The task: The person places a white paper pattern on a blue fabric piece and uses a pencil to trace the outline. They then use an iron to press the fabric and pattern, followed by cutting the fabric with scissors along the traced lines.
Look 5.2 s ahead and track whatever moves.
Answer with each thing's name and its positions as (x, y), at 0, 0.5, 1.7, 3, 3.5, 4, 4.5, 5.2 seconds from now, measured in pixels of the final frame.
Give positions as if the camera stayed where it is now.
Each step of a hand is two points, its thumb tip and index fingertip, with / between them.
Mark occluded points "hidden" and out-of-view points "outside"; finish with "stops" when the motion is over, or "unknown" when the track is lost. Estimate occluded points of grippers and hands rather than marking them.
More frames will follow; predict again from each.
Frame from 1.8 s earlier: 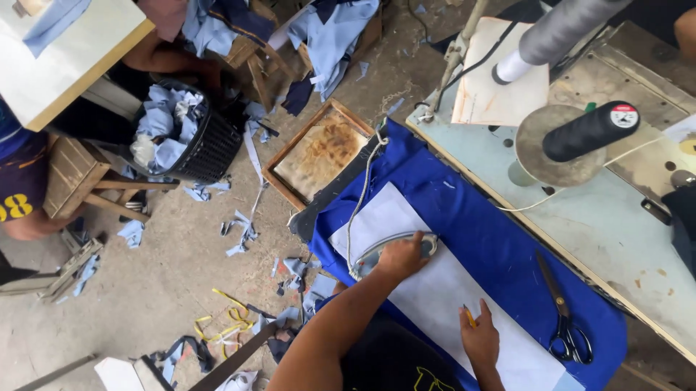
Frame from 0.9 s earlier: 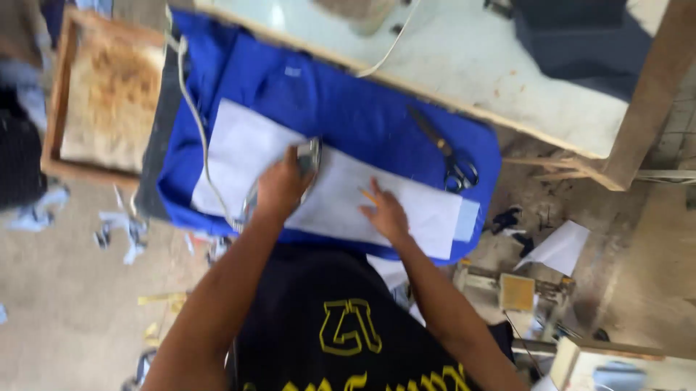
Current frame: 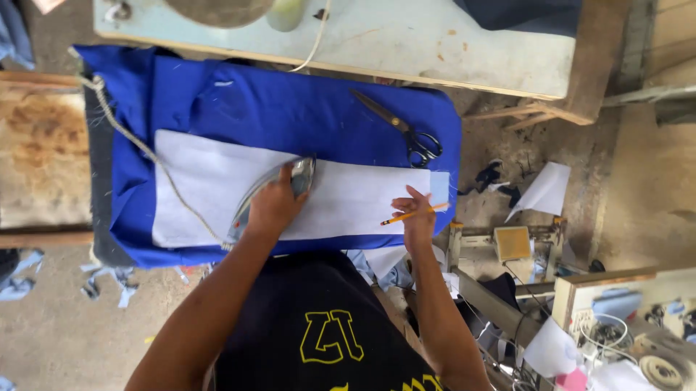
metal clothes iron: (274, 201) (308, 199) (238, 196) (250, 219) (296, 214) (294, 218) (264, 214) (173, 180)
yellow pencil: (414, 214) (395, 207) (383, 190) stops
left hand: (307, 194)/(290, 169) (342, 202)/(331, 173) (254, 188)/(225, 172) (282, 218)/(262, 194) (336, 230)/(328, 201) (345, 226)/(351, 205) (306, 218)/(299, 194) (186, 157)/(159, 149)
right hand: (425, 198)/(405, 189) (400, 198)/(394, 183) (375, 189)/(375, 177) stops

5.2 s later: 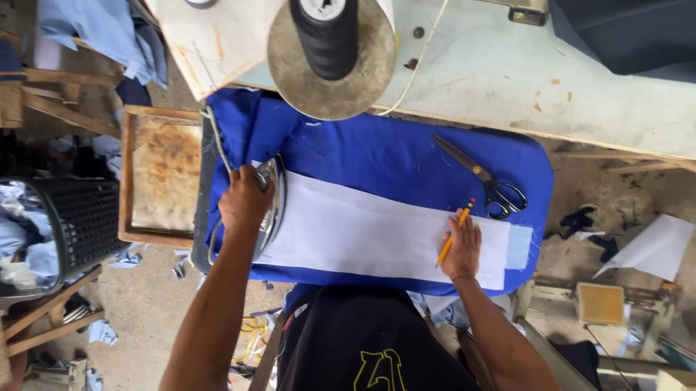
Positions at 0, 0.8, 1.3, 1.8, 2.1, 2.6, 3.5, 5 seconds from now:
metal clothes iron: (259, 206) (314, 227) (328, 222) (346, 221) (339, 247) (347, 233) (359, 247) (375, 252)
left hand: (272, 186)/(252, 178) (344, 224)/(333, 206) (357, 219)/(350, 200) (385, 216)/(384, 200) (377, 245)/(379, 232) (385, 231)/(384, 212) (399, 246)/(397, 226) (415, 248)/(408, 234)

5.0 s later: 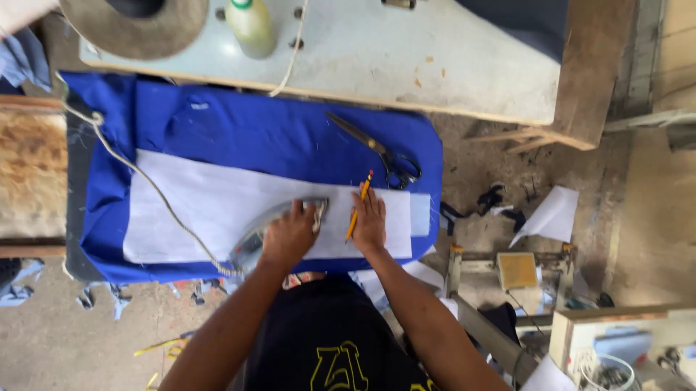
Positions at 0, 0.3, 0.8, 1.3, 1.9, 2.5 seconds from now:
metal clothes iron: (277, 234) (289, 232) (292, 217) (232, 226) (150, 199) (149, 207)
yellow pencil: (359, 206) (378, 216) (374, 216) (375, 215) (379, 217) (279, 231)
left hand: (319, 225)/(309, 212) (329, 225)/(324, 212) (328, 204)/(314, 190) (254, 203)/(236, 195) (167, 172)/(141, 168) (194, 186)/(175, 174)
right hand: (354, 207)/(353, 194) (369, 214)/(370, 200) (364, 216)/(365, 202) (365, 216)/(367, 202) (368, 217)/(370, 202) (279, 230)/(277, 207)

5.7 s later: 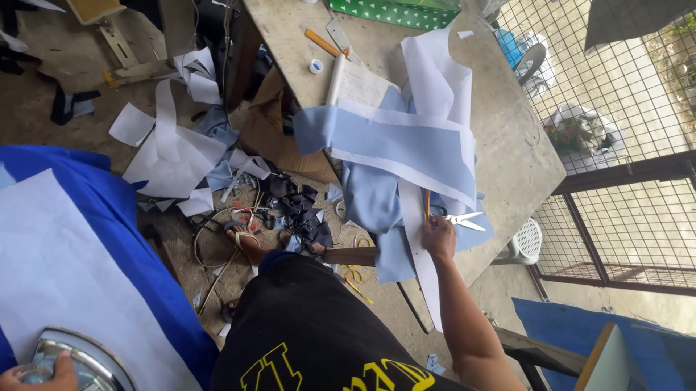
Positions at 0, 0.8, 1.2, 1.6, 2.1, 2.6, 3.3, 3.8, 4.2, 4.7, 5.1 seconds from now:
metal clothes iron: (74, 367) (75, 386) (58, 357) outside outside outside outside outside outside stops
yellow pencil: (427, 205) (383, 203) hidden hidden hidden hidden hidden hidden hidden hidden hidden
black-handled tailor's scissors: outside outside outside outside outside outside (21, 245) (127, 176) (142, 207) (141, 211) (138, 202)
left hand: (65, 344)/(24, 362) (81, 344)/(48, 360) (51, 313)/(25, 321) outside outside outside outside outside (107, 389)/outside stops
right hand: (428, 220)/(432, 216) (298, 175)/(297, 156) (53, 210)/(10, 206) outside outside outside (76, 224)/(71, 220) (168, 183)/(173, 177) (189, 203)/(193, 194) (185, 207)/(190, 199) (182, 201)/(187, 193)

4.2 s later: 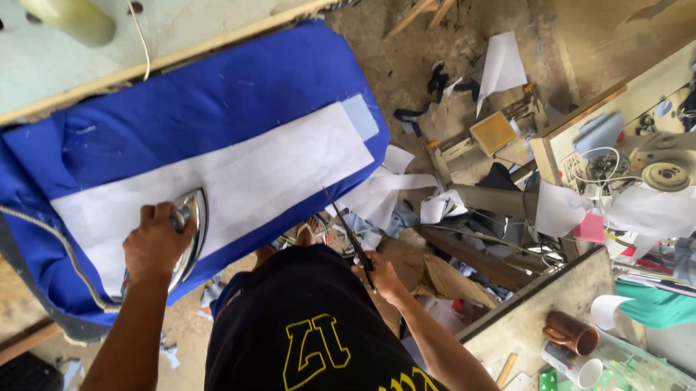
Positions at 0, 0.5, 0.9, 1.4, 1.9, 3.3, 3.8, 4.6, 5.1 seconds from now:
metal clothes iron: (171, 244) (171, 245) (171, 243) (172, 241) (170, 242) (168, 241) (167, 243) (168, 240) (196, 227)
black-handled tailor's scissors: (350, 237) (347, 237) (354, 234) (327, 224) (322, 219) (310, 203) (306, 191) (299, 176) (399, 191)
left hand: (191, 219)/(168, 210) (191, 217)/(169, 209) (192, 217)/(169, 207) (192, 218)/(169, 208) (191, 217)/(169, 209) (190, 220)/(168, 209) (190, 219)/(168, 209) (191, 220)/(169, 209) (236, 221)/(220, 206)
right hand: (352, 268)/(359, 269) (348, 267)/(355, 267) (354, 263)/(360, 264) (331, 262)/(339, 253) (328, 254)/(333, 252) (313, 235)/(319, 231) (309, 223)/(317, 220) (305, 210)/(312, 205) (385, 214)/(388, 217)

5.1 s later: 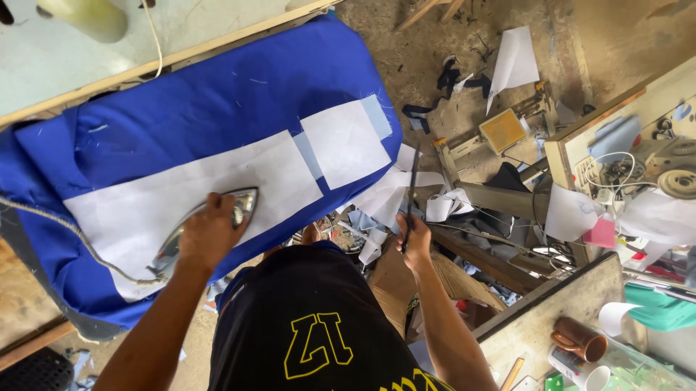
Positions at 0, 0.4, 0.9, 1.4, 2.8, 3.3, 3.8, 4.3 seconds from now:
metal clothes iron: (207, 228) (262, 199) (189, 229) (248, 175) (203, 207) (268, 177) (275, 179) (237, 196)
black-handled tailor's scissors: (411, 195) (390, 173) (423, 191) (431, 282) (388, 230) (451, 290) outside outside
small white pattern offcut: (345, 144) (345, 144) (383, 171) (416, 231) hidden hidden hidden hidden
left hand: (246, 222)/(231, 207) (303, 199)/(296, 185) (213, 214)/(192, 197) (282, 162)/(269, 150) (240, 192)/(227, 175) (290, 169)/(285, 150) (304, 174)/(296, 142) (267, 196)/(261, 167)
right hand: (396, 216)/(397, 219) (369, 199)/(376, 197) (408, 197)/(411, 197) (415, 285)/(419, 286) (381, 259)/(383, 254) (426, 306)/(443, 299) outside outside

